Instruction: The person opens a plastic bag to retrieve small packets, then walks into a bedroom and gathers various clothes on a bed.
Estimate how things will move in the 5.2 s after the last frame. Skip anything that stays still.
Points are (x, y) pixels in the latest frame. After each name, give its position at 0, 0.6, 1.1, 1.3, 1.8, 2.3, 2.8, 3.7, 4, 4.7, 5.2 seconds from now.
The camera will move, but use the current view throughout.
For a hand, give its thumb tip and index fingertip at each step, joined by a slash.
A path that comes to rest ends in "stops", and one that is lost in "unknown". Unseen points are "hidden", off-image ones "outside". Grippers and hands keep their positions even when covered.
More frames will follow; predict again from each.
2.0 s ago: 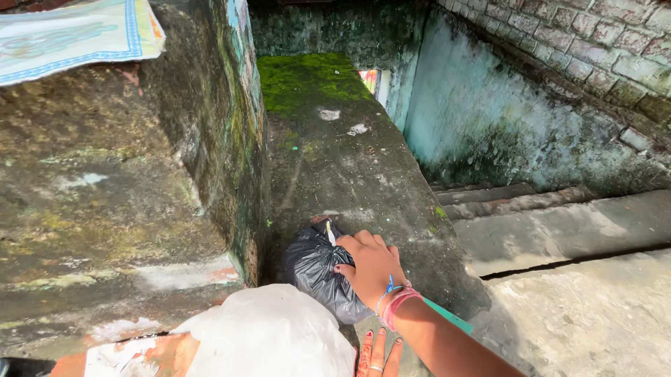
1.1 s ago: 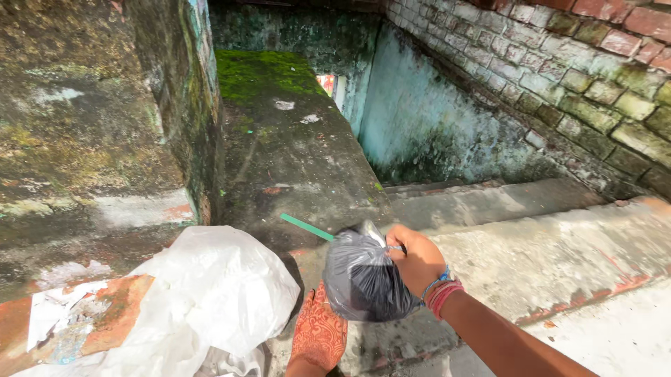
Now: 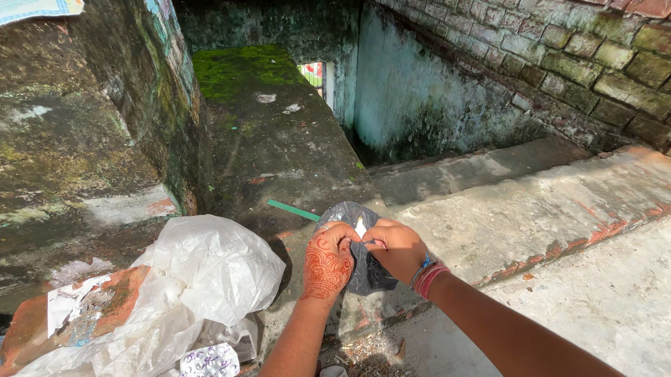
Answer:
black plastic bag: (356, 247) (355, 247) (355, 248) (356, 247) (353, 250) (357, 248) (361, 251) (366, 250) (368, 252) (373, 259) (373, 257)
left hand: (349, 238)/(356, 235) (345, 258)/(346, 252) (348, 247)/(345, 243) (341, 263)/(346, 251) (342, 254)/(349, 248) (352, 246)/(352, 234) (357, 248)/(358, 245) (365, 238)/(370, 238) (352, 239)/(346, 229) (356, 248)/(347, 230) (360, 273)/(324, 237)
right hand: (368, 248)/(365, 243) (363, 247)/(360, 244) (361, 243)/(357, 245) (358, 241)/(361, 248) (361, 244)/(358, 254) (360, 238)/(359, 242) (357, 239)/(358, 245) (373, 234)/(371, 240) (374, 255)/(382, 245) (395, 260)/(420, 255) (423, 231)/(425, 223)

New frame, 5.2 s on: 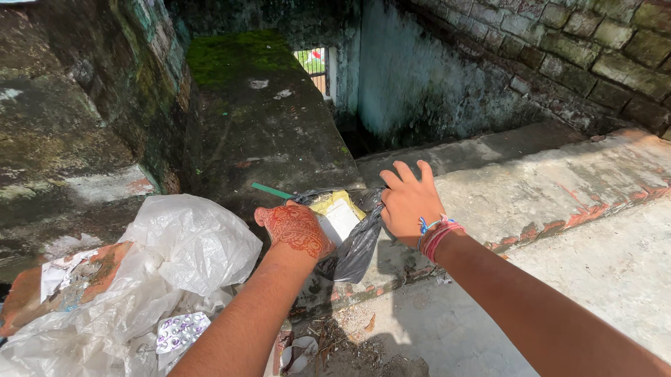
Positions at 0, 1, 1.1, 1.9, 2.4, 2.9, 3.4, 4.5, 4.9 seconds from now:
black plastic bag: (344, 236) (333, 220) stops
small reddish-brown rectangular piece: (284, 337) (284, 337) hidden hidden hidden (267, 289) stops
clump of dirt, twigs and white scraps: (317, 348) (317, 348) (316, 338) (326, 363) outside outside outside (355, 342) (365, 357)
left hand: (326, 248)/(296, 215) (283, 345)/(260, 334) (301, 342)/(287, 326) (332, 345)/(323, 332) (315, 343)/(309, 333) (282, 311)/(250, 292) (312, 350)/(277, 339) (362, 338)/(350, 305) outside/(348, 339)
right hand: (387, 209)/(391, 202) (375, 334)/(388, 303) (349, 348)/(357, 314) (362, 351)/(353, 325) (386, 352)/(385, 323) (355, 365)/(356, 329) (370, 334)/(384, 301) (391, 324)/(389, 297) (392, 325)/(389, 299)

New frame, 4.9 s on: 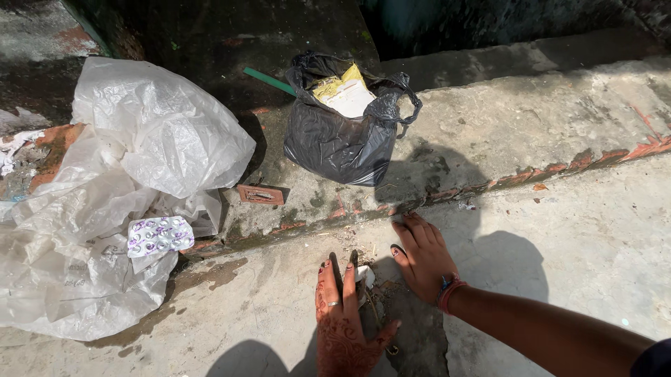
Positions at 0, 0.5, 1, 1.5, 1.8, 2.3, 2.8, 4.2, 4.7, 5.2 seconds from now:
black plastic bag: (344, 124) (344, 124) (344, 124) (338, 125) (352, 144) (347, 136) (347, 133) (344, 125) stops
clump of dirt, twigs and white scraps: (366, 281) (357, 244) (341, 247) (316, 173) (337, 74) hidden hidden hidden hidden hidden
left hand: (397, 320)/(348, 261) (364, 256)/(359, 240) (347, 259)/(341, 257) (313, 145)/(321, 155) (326, 38)/(335, 58) (352, 127)/(340, 128) (359, 95)/(344, 93) (374, 254)/(339, 231) (381, 262)/(356, 228) (348, 264)/(322, 239)
right hand: (398, 249)/(398, 222) (396, 251)/(398, 222) (372, 238)/(371, 225) (396, 136)/(378, 109) (394, 134)/(382, 116) (391, 130)/(392, 122) (400, 115)/(395, 106) (415, 264)/(414, 226) (425, 256)/(423, 225) (410, 235)/(433, 207)

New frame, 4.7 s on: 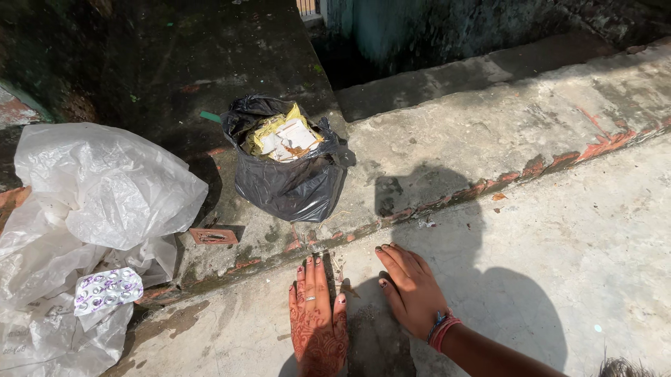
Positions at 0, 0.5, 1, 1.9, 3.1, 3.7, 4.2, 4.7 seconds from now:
black plastic bag: (290, 161) (290, 161) (290, 161) (290, 161) (290, 161) (290, 161) (290, 161) (298, 173)
left hand: (346, 291)/(318, 259) (313, 297)/(285, 274) (310, 297)/(284, 274) (311, 296)/(290, 270) (325, 291)/(284, 272) (323, 313)/(331, 295) (318, 288)/(320, 283) (271, 115)/(278, 108)
right hand: (384, 282)/(381, 249) (372, 260)/(393, 229) (346, 284)/(359, 245) (366, 297)/(344, 266) (375, 293)/(358, 270) (374, 294)/(358, 270) (359, 201)/(344, 172) (350, 149)/(332, 145)

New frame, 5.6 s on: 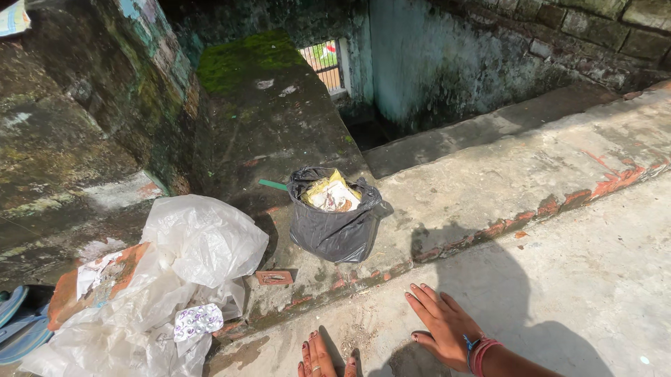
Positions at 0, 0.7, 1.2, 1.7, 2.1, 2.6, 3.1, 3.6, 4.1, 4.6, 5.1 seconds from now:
black plastic bag: (334, 217) (334, 217) (334, 217) (348, 224) (332, 217) stops
left hand: (347, 356)/(317, 331) (381, 365)/(387, 342) (359, 305)/(360, 298) (331, 185)/(331, 179) (324, 275)/(323, 254) (327, 361)/(313, 333) (330, 356)/(313, 329) stops
right hand: (416, 333)/(406, 291) (425, 343)/(406, 303) (392, 231)/(386, 200) (377, 211)/(372, 191) (411, 291)/(411, 274) (414, 324)/(429, 285) (389, 334)/(398, 295) (384, 369)/(407, 332) (374, 359)/(410, 334) (360, 342)/(371, 309) (382, 374)/(374, 363)

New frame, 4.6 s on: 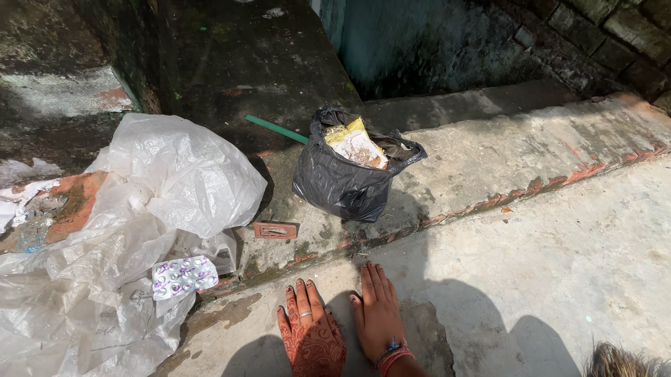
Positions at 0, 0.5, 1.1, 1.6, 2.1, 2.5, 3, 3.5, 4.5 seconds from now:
left hand: (326, 311)/(305, 280) (323, 308)/(304, 281) (339, 282)/(346, 251) (330, 124)/(294, 121) (316, 110)/(310, 115) (331, 117)/(323, 116) (348, 260)/(349, 245) (339, 302)/(338, 270) (336, 303)/(327, 274)
right hand: (354, 297)/(366, 266) (370, 326)/(361, 316) (381, 254)/(379, 247) (364, 94)/(358, 81) (377, 144)/(374, 142) (372, 146)/(370, 148) (398, 289)/(420, 267) (360, 302)/(374, 266) (349, 296)/(348, 266)

